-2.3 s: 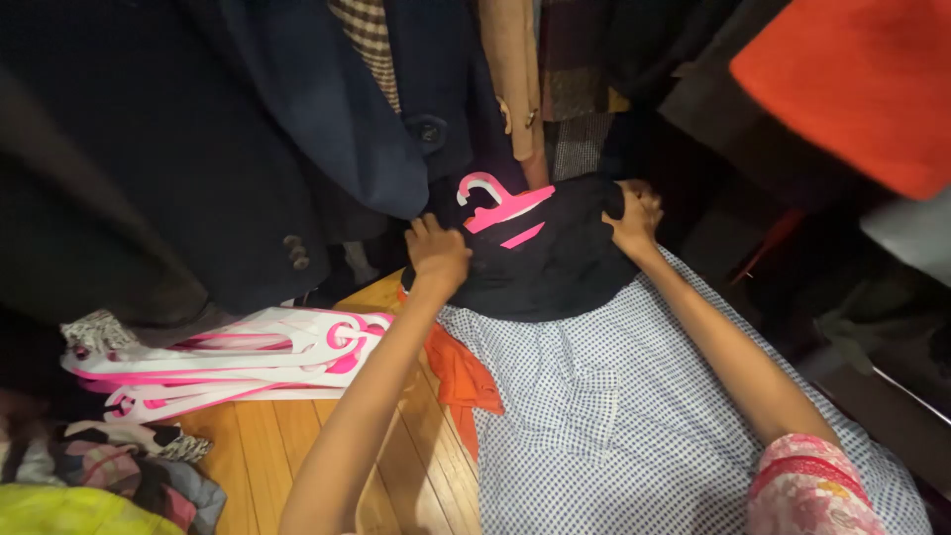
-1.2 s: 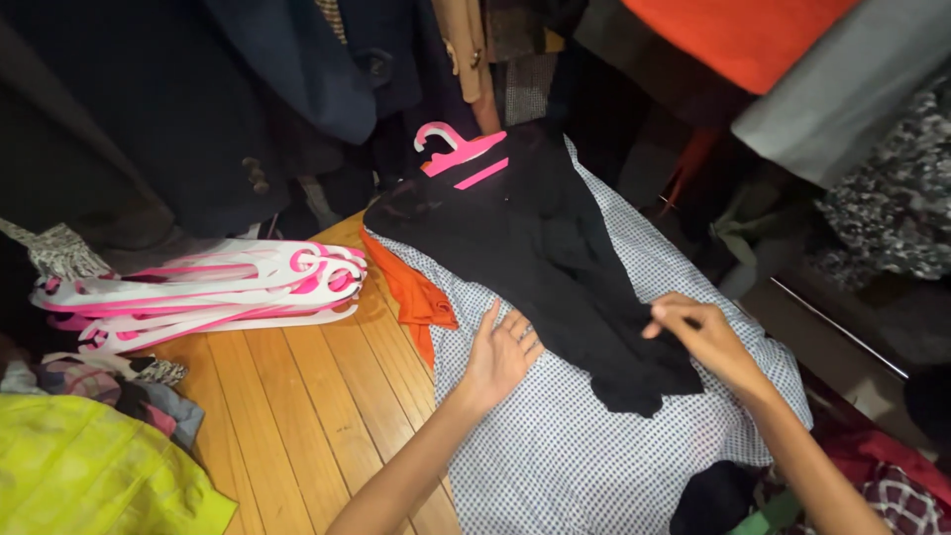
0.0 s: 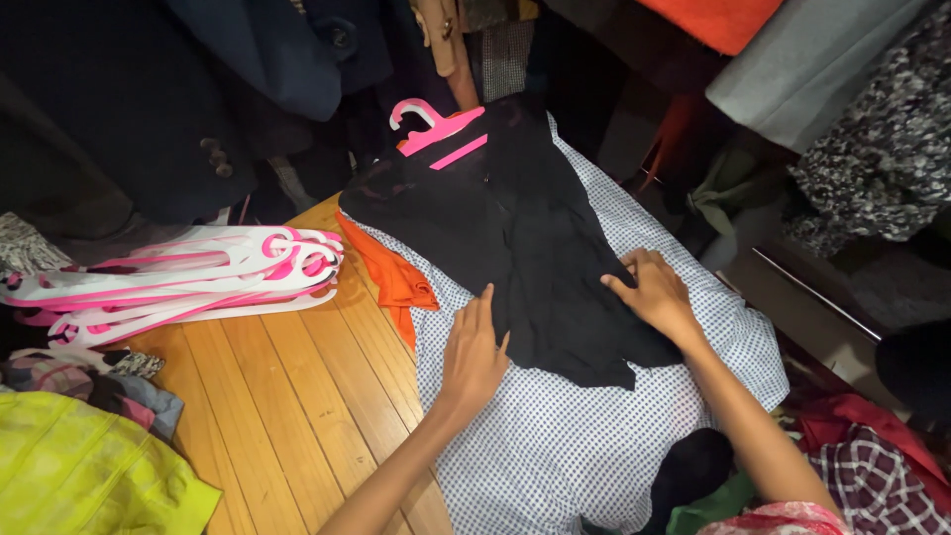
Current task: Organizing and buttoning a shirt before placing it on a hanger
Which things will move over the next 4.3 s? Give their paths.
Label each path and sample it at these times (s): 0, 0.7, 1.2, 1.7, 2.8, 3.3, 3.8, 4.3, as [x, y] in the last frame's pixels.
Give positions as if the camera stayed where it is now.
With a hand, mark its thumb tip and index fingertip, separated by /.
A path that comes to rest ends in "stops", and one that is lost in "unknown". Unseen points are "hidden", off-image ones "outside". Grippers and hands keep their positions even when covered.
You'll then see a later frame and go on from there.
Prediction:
black long-sleeved blouse: [520, 250] [527, 251] [541, 253] [540, 280] [534, 288] [541, 286] [542, 281] [540, 264]
left hand: [507, 336]/[492, 287] [480, 350]/[467, 326] [514, 324]/[510, 310] [537, 417]/[509, 433] [438, 341]/[413, 327] [367, 362]/[344, 339] [458, 298]/[438, 267] [413, 264]/[388, 231]
right hand: [605, 283]/[623, 266] [674, 287]/[694, 295] [732, 273]/[726, 257] [722, 295]/[728, 271] [642, 251]/[679, 209] [633, 288]/[636, 263] [497, 429]/[509, 410] [613, 356]/[653, 363]

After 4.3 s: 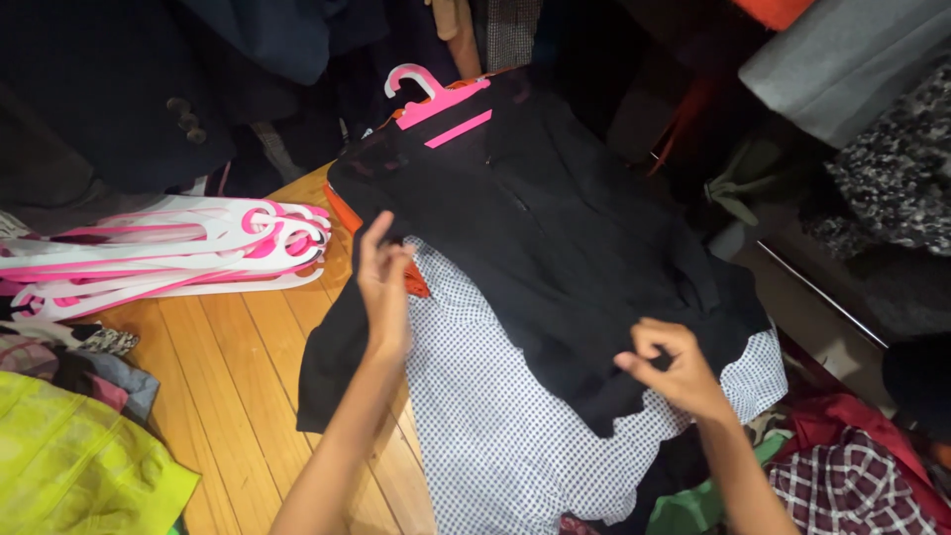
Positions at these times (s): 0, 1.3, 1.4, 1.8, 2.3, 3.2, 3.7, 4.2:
black long-sleeved blouse: [547, 256] [523, 284] [526, 282] [528, 282] [533, 278] [532, 272] [531, 279] [531, 283]
left hand: [410, 249]/[384, 213] [414, 282]/[391, 274] [446, 278]/[430, 264] [522, 247]/[540, 242] [508, 199]/[517, 183] [600, 468]/[595, 443] [612, 485]/[591, 478] [602, 379]/[640, 373]
right hand: [618, 357]/[660, 366] [615, 424]/[675, 439] [625, 409]/[674, 433] [638, 400]/[680, 393] [702, 446]/[708, 456] [660, 352]/[659, 351] [669, 396]/[674, 408] [665, 341]/[666, 339]

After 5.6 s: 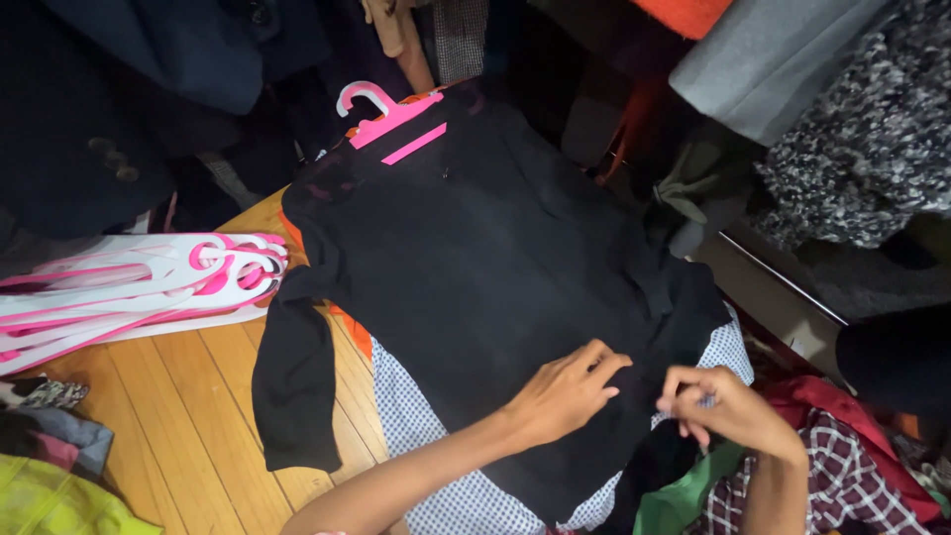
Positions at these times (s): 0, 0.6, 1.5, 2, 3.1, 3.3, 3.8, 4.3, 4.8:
left hand: [613, 394]/[626, 364] [541, 333]/[519, 281] [543, 339]/[523, 287] [543, 339]/[524, 287] [535, 342]/[522, 295] [488, 345]/[474, 307] [312, 404]/[244, 390] [337, 400]/[315, 393] [509, 466]/[517, 429]
right hand: [655, 407]/[674, 418] [660, 276]/[676, 256] [636, 326]/[616, 345] [580, 318]/[587, 318] [677, 288]/[698, 274] [669, 290]/[689, 277] [556, 309]/[552, 287] [550, 321]/[546, 295] [550, 319]/[546, 300]

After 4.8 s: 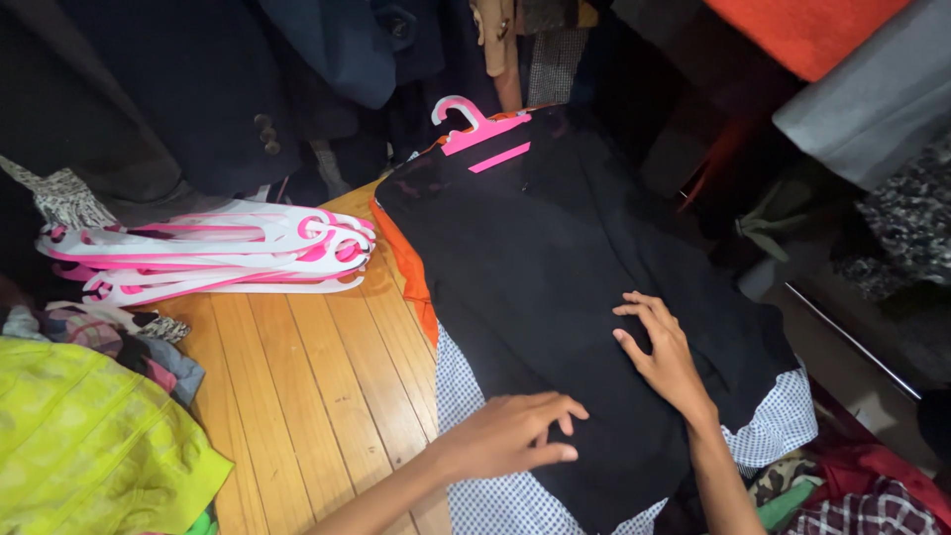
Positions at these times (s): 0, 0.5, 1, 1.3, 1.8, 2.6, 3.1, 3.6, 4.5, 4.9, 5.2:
black long-sleeved blouse: [576, 306] [582, 308] [581, 304] [563, 290] stops
lime green buttoned cardigan: [82, 443] [82, 443] [82, 443] [82, 443] [82, 443] [82, 443] [82, 443] [82, 443] [82, 443] outside outside
left hand: [574, 455]/[582, 424] [471, 318]/[468, 298] [457, 301]/[459, 281] [470, 248]/[458, 225] [474, 220]/[448, 197] [471, 251]/[451, 230] [452, 378]/[431, 335] [332, 492]/[312, 444] outside outside outside
right hand: [616, 332]/[614, 314] [551, 397]/[562, 374] [604, 335]/[595, 341] [596, 229]/[596, 211] [566, 163]/[571, 140] [555, 176]/[553, 167] [514, 232]/[527, 203] [507, 239]/[510, 212] [193, 467]/[164, 443] [159, 450]/[173, 415] [174, 430]/[180, 411]

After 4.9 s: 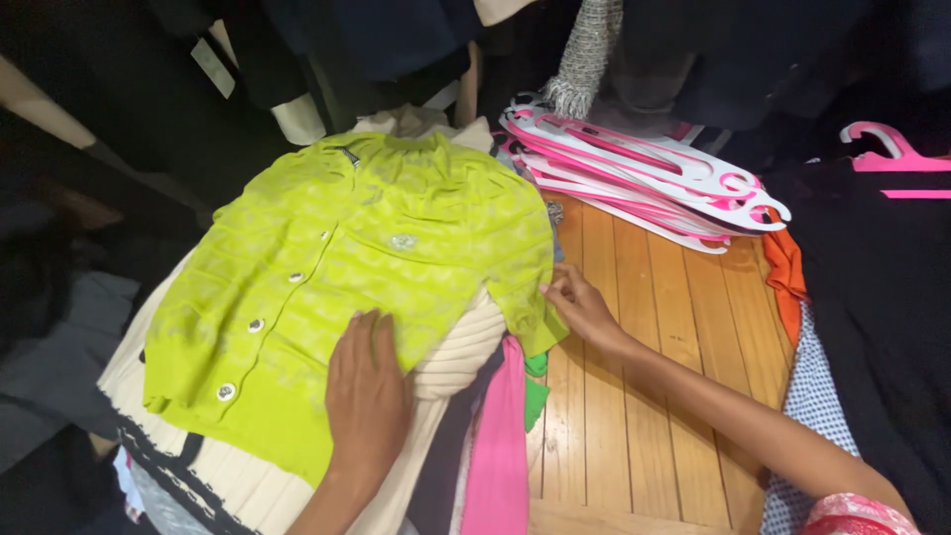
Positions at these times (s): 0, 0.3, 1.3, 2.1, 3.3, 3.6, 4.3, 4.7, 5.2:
lime green buttoned cardigan: [342, 282] [347, 278] [442, 318] [549, 332] [614, 355] stops
left hand: [405, 377]/[386, 320] [335, 381]/[333, 353] [627, 402]/[622, 393] [732, 442]/[701, 440] [670, 481]/[662, 503] [646, 355]/[651, 341] [630, 343]/[630, 345] [630, 339]/[627, 338] [634, 341]/[643, 333]
right hand: [542, 287]/[545, 270] [543, 281]/[539, 272] [554, 300]/[577, 238] [718, 329]/[719, 266] [734, 328]/[723, 277] [661, 350]/[659, 335] [644, 354]/[647, 344] [649, 346]/[646, 337] [655, 344]/[652, 335]

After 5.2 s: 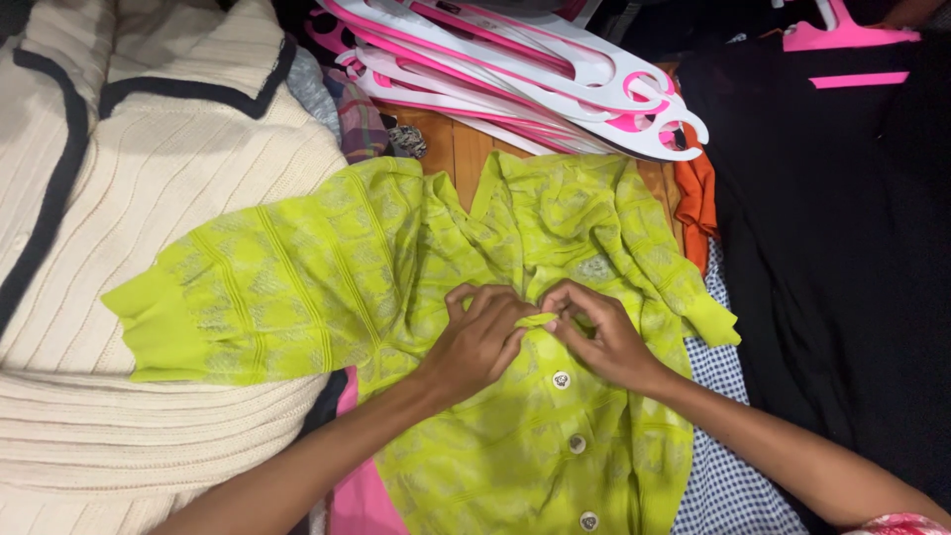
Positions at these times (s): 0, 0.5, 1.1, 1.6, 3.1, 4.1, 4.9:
left hand: [521, 328]/[532, 314] [535, 334]/[533, 317] [533, 335]/[527, 321] [528, 333]/[525, 324] [529, 336]/[529, 328] [517, 309]/[516, 299] [525, 335]/[524, 321]
right hand: [547, 325]/[544, 313] [544, 326]/[541, 314] [544, 332]/[544, 317] [545, 335]/[546, 317] [544, 341]/[547, 342] [541, 345]/[557, 326] [548, 323]/[545, 304]

